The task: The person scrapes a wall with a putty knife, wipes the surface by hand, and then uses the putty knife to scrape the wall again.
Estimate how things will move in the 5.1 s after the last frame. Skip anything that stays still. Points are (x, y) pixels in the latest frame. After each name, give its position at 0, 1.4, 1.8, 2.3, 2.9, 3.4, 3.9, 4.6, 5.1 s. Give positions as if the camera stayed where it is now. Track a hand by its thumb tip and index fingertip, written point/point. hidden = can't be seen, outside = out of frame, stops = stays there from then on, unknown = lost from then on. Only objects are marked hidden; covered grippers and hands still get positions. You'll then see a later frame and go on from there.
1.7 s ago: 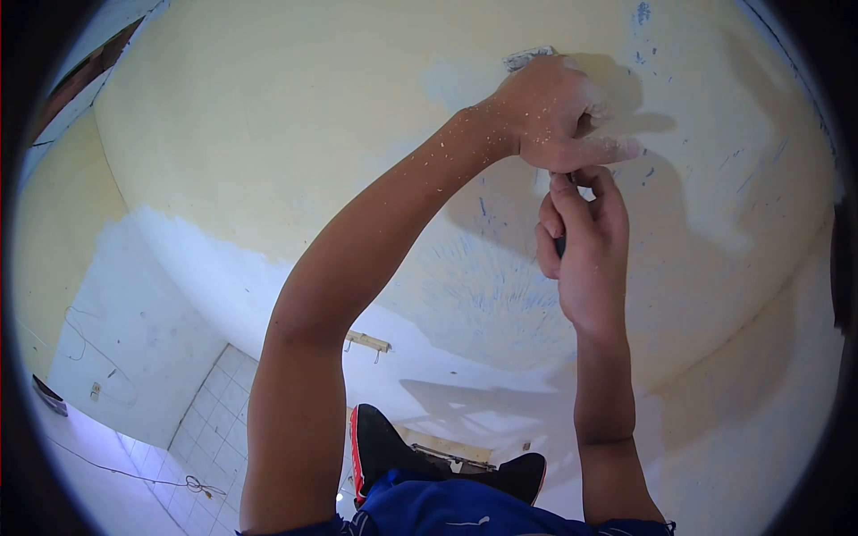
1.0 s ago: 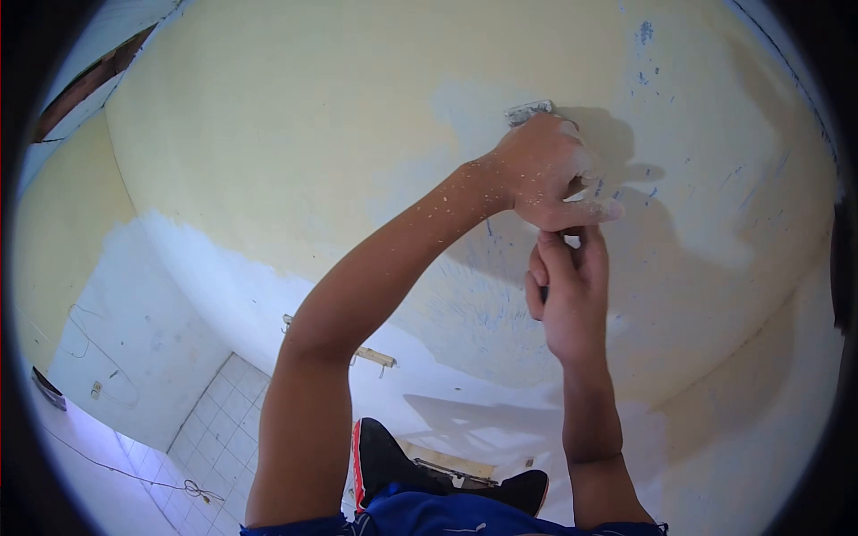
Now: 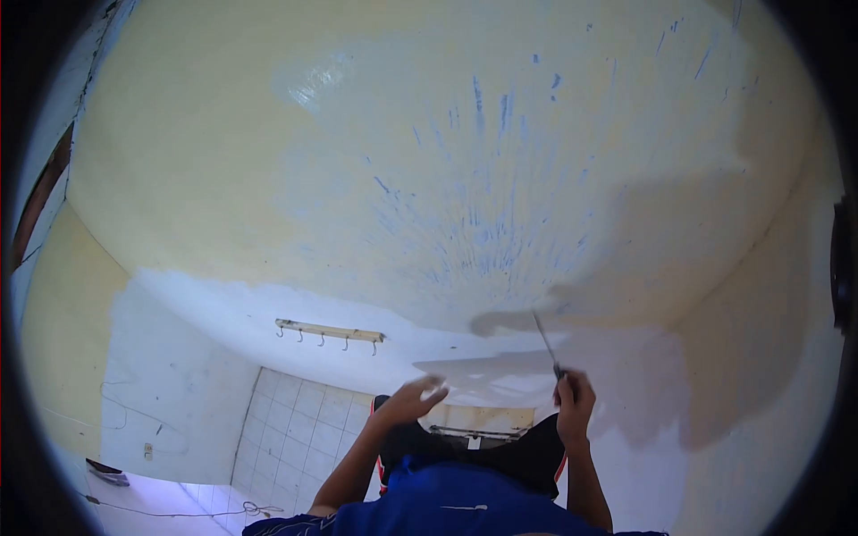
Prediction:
metal putty knife with black handle: (554, 358) (476, 219) (476, 211) (477, 205) (509, 220) (441, 135) (420, 116) (410, 110) (410, 120)
left hand: (446, 390)/(442, 381) (454, 167)/(465, 207) (456, 161)/(478, 191) (456, 162)/(478, 193) (465, 168)/(478, 201) (413, 76)/(444, 114) (393, 56)/(424, 92) (387, 56)/(422, 86) (388, 62)/(418, 97)
right hand: (560, 382)/(560, 380) (464, 265)/(465, 282) (465, 259)/(468, 279) (471, 258)/(469, 275) (510, 287)/(530, 260) (437, 221)/(435, 146) (412, 192)/(405, 127) (399, 188)/(396, 122) (399, 194)/(396, 127)

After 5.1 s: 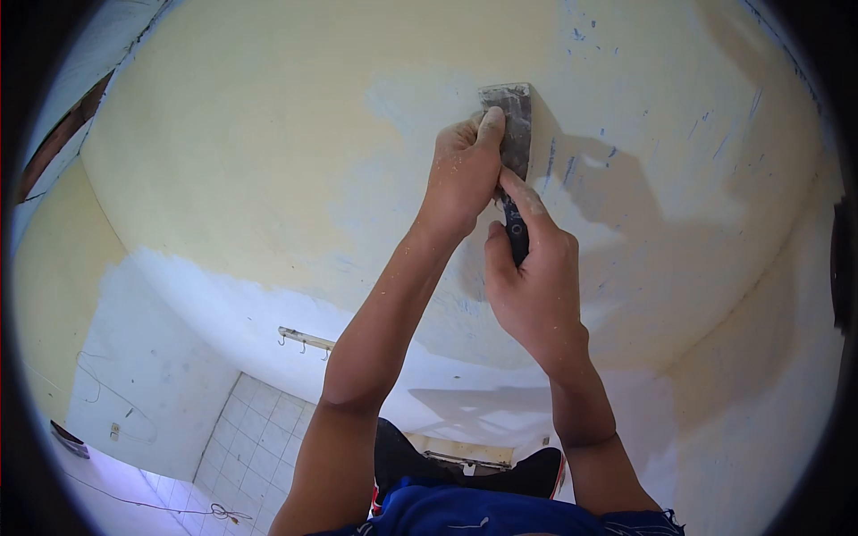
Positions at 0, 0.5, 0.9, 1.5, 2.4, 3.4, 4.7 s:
metal putty knife with black handle: (513, 165) (511, 153) (507, 155) (502, 144) (491, 135) (479, 156) (487, 118)
left hand: (497, 109)/(515, 146) (490, 100)/(512, 137) (489, 103)/(511, 137) (484, 88)/(511, 123) (469, 78)/(498, 110) (459, 92)/(482, 125) (462, 59)/(485, 93)
right hand: (502, 225)/(508, 169) (502, 216)/(515, 157) (496, 214)/(513, 151) (494, 206)/(515, 143) (478, 198)/(505, 133) (470, 209)/(495, 141) (479, 174)/(512, 111)

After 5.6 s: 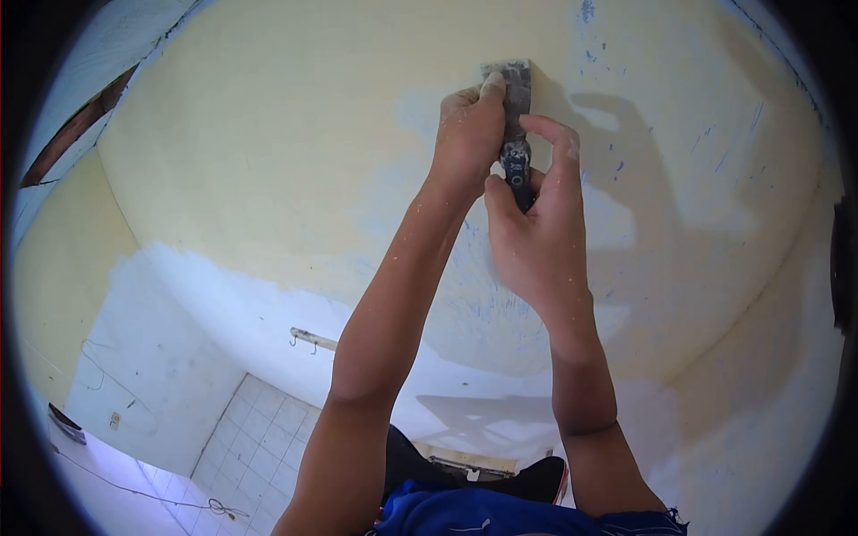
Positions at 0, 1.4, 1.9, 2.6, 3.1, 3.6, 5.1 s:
metal putty knife with black handle: (513, 134) (554, 427) (489, 420) (529, 390) (565, 336) (581, 213) (602, 157)
left hand: (496, 78)/(520, 111) (439, 416)/(424, 403) (478, 408)/(488, 411) (530, 388)/(533, 390) (567, 314)/(575, 329) (570, 181)/(587, 212) (591, 124)/(604, 159)
right hand: (504, 180)/(532, 129) (566, 443)/(559, 446) (493, 447)/(501, 441) (536, 417)/(544, 409) (552, 373)/(561, 368) (581, 254)/(570, 271) (603, 200)/(582, 218)

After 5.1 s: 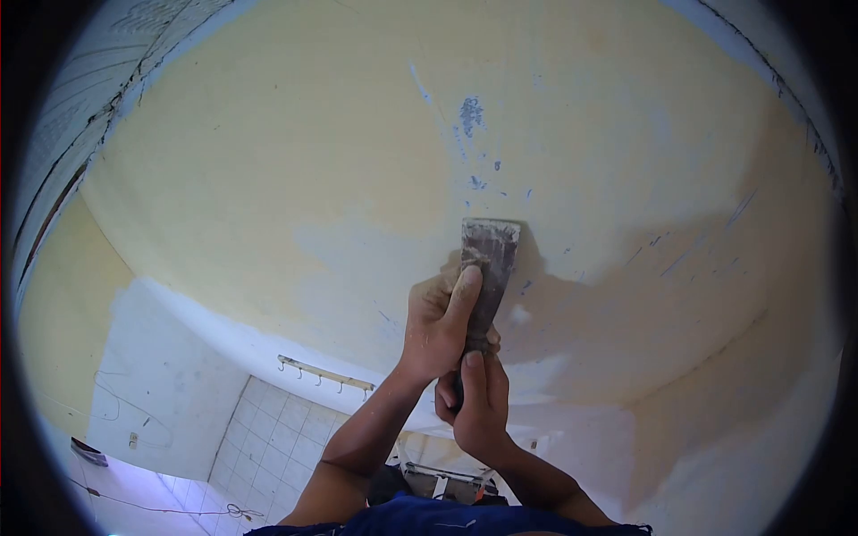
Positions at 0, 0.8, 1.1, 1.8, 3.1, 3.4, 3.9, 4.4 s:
metal putty knife with black handle: (484, 301) (489, 316) (490, 311) (494, 309) (473, 309) (469, 314) (467, 312) (461, 309)
left hand: (471, 270)/(485, 306) (478, 274)/(494, 310) (480, 269)/(495, 305) (480, 262)/(494, 307) (451, 256)/(473, 299) (448, 264)/(472, 303) (444, 263)/(465, 303) (439, 263)/(459, 304)
right hand: (474, 353)/(453, 367) (481, 361)/(457, 376) (483, 356)/(460, 372) (480, 360)/(461, 375) (464, 357)/(459, 371) (463, 357)/(458, 374) (459, 358)/(454, 376) (452, 350)/(448, 367)

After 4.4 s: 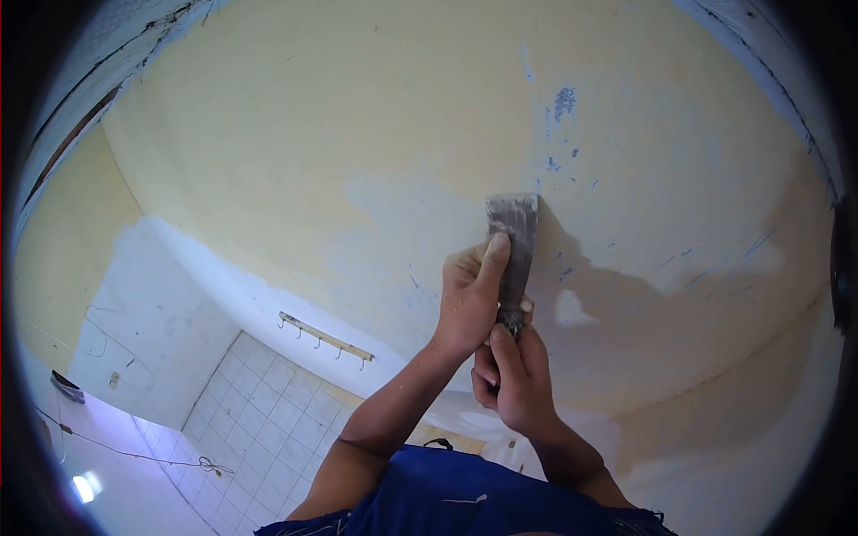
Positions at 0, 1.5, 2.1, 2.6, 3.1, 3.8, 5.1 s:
metal putty knife with black handle: (513, 280) (493, 267) (488, 279) (477, 261) (471, 257) (467, 274) (445, 238)
left hand: (500, 231)/(512, 275) (477, 224)/(493, 264) (475, 229)/(488, 273) (465, 211)/(481, 253) (456, 203)/(476, 244) (453, 222)/(468, 265) (429, 178)/(449, 227)
right hand: (498, 319)/(489, 336) (479, 318)/(472, 336) (473, 323)/(465, 340) (464, 306)/(457, 327) (458, 302)/(452, 326) (453, 314)/(446, 335) (431, 282)/(423, 305)

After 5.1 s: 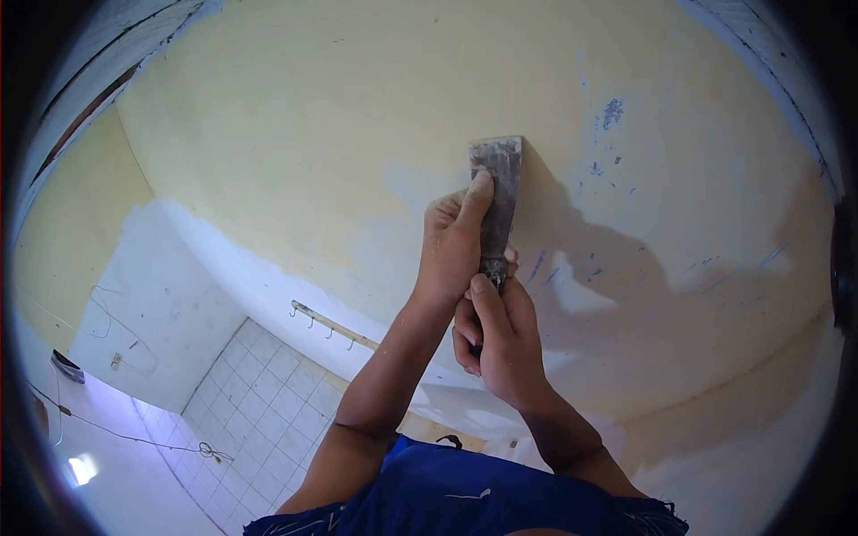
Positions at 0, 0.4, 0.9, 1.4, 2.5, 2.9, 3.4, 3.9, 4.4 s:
metal putty knife with black handle: (495, 233) (499, 226) (501, 236) (505, 243) (520, 271) (524, 272) (526, 274) (529, 270) (523, 253)
left hand: (481, 173)/(498, 222) (488, 164)/(504, 213) (489, 177)/(506, 226) (493, 181)/(506, 232) (516, 213)/(523, 260) (517, 212)/(527, 259) (521, 214)/(525, 263) (524, 209)/(532, 256) (514, 187)/(527, 238)
right hand: (480, 275)/(469, 298) (484, 270)/(473, 294) (484, 280)/(474, 304) (486, 288)/(479, 311) (501, 308)/(490, 327) (503, 310)/(491, 331) (507, 308)/(495, 329) (510, 308)/(500, 330) (508, 291)/(499, 318)

